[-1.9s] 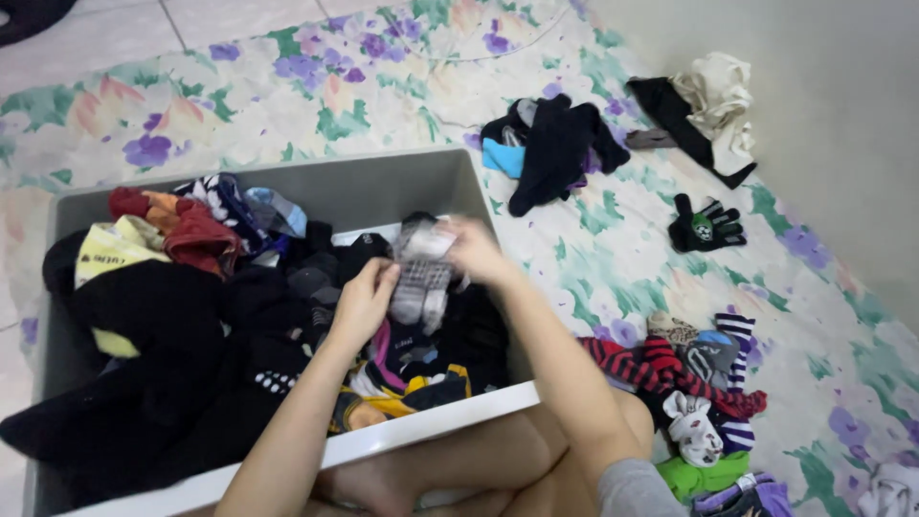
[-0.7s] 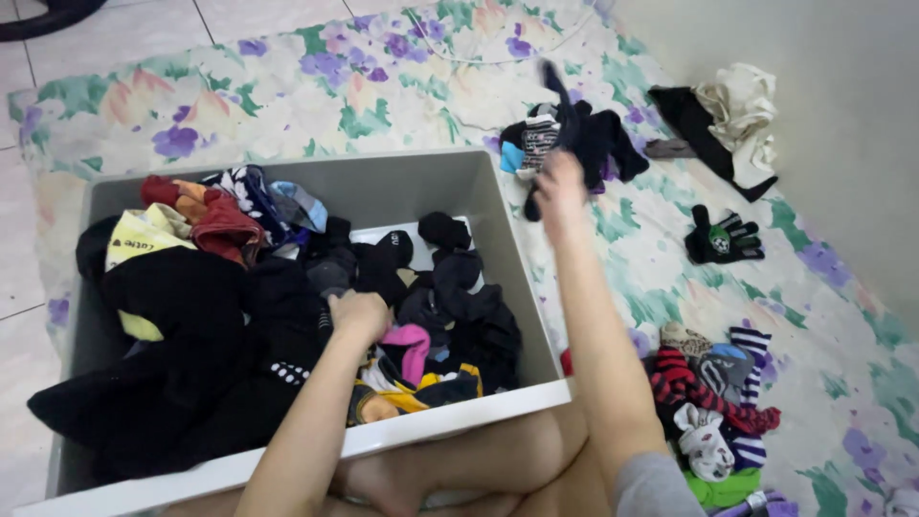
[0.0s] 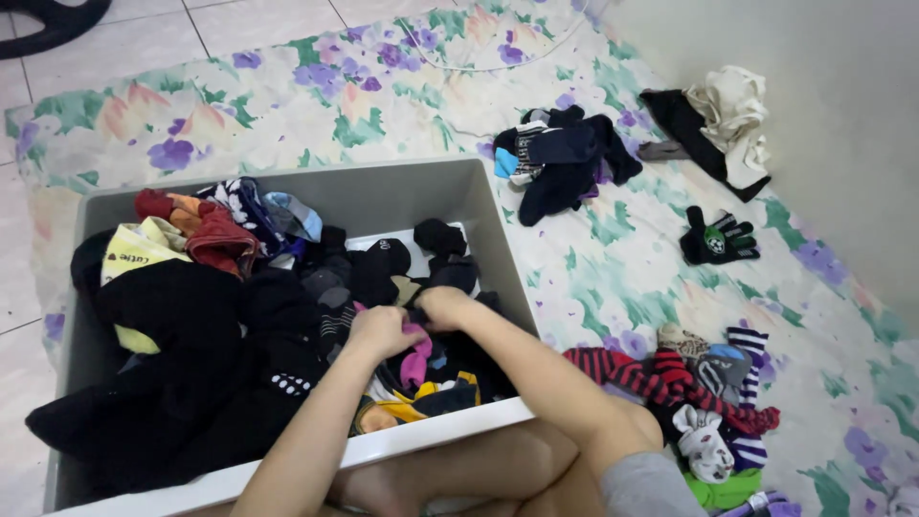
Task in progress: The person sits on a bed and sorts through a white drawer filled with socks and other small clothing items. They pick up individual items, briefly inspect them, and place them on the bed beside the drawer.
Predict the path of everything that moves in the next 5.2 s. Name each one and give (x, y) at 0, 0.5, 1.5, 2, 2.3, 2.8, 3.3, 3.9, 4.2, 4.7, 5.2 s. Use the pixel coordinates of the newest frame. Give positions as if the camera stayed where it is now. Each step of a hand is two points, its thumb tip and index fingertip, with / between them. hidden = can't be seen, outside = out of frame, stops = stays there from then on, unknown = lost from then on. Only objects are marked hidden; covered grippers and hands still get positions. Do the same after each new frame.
dark gray sock: (454, 274) (464, 272) (408, 281) (411, 289) (408, 331) (532, 115) stops
plain black sock: hidden hidden hidden hidden hidden (421, 303) (470, 234) (525, 210) (561, 180) (561, 180) hidden
black sock with white logo: (379, 267) (379, 267) (379, 267) (379, 267) (379, 267) (379, 267) (379, 267) (388, 263) (384, 266) (410, 302) (494, 171)
left hand: (422, 329)/(404, 317) (401, 317)/(398, 311) (402, 271)/(415, 257) (380, 269)/(390, 269) (397, 284)/(412, 291) (406, 319)/(396, 310) (427, 299)/(428, 291) (402, 305)/(394, 284) (393, 294)/(377, 272) (392, 289)/(409, 274) (391, 253)/(396, 232)
right hand: (416, 315)/(416, 303) (422, 308)/(421, 294) (441, 248)/(421, 250) (460, 284)/(446, 271) (430, 318)/(435, 302) (450, 260)/(444, 239) (466, 228)/(456, 250) (538, 189)/(527, 186) (500, 210)/(500, 195) (448, 286)/(443, 276) (518, 197)/(526, 179)

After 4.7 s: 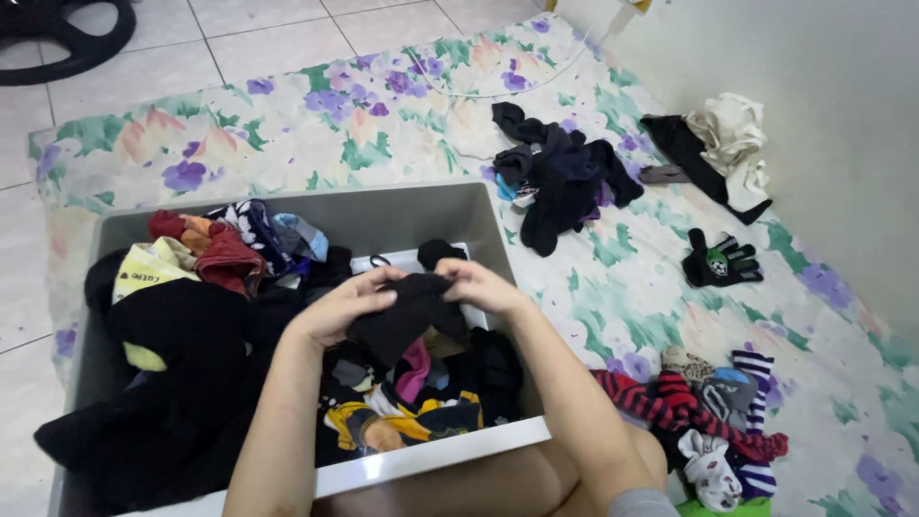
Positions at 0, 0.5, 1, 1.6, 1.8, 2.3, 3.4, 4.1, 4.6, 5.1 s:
black sock with white logo: (406, 316) (490, 184) (534, 170) (534, 170) (534, 170) hidden hidden hidden hidden hidden
pink sock: (414, 369) (414, 369) (395, 300) (316, 282) stops
beige cloth: (448, 345) (448, 345) (415, 313) (427, 268) (407, 278) (622, 232) (715, 148) stops
small black sock: hidden hidden hidden (423, 351) (423, 351) (439, 311) (424, 289) (558, 137) stops
gray and blue sock: hidden hidden (452, 349) (452, 349) (452, 349) (452, 349) (452, 349) (452, 349) (441, 272) (462, 294)
left hand: (390, 301)/(406, 286) (389, 265)/(394, 244) (373, 286)/(363, 277) (413, 272)/(413, 259) (391, 257)/(394, 254) (411, 329)/(417, 310) (413, 281)/(418, 272) (382, 289)/(364, 259) (399, 383)/(391, 350) (452, 346)/(443, 308)
right hand: (446, 298)/(441, 288) (515, 209)/(523, 190) (428, 327)/(433, 302) (478, 231)/(468, 218) (422, 287)/(423, 236) (651, 226)/(642, 215) (452, 276)/(440, 268) (464, 257)/(471, 232) (441, 281)/(430, 281) (454, 268)/(456, 271)

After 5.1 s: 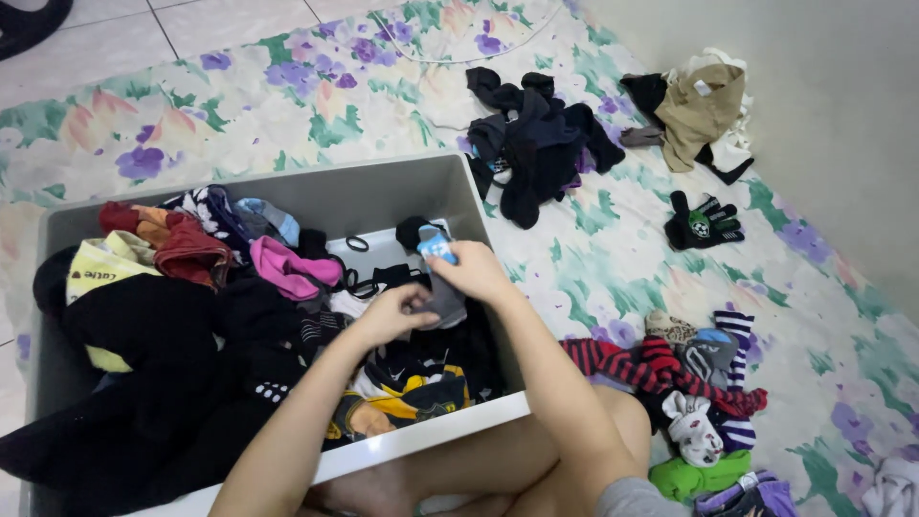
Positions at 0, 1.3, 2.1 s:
gray and blue sock: (441, 273) (555, 165) (555, 165)
black sock with gray end: (416, 345) (488, 123) (523, 145)
white sock: (352, 302) (352, 302) (362, 269)
left hand: (436, 326)/(427, 288) (409, 278)/(408, 257) (347, 230)/(359, 233)
right hand: (435, 247)/(437, 250) (503, 198)/(508, 170) (438, 327)/(436, 316)

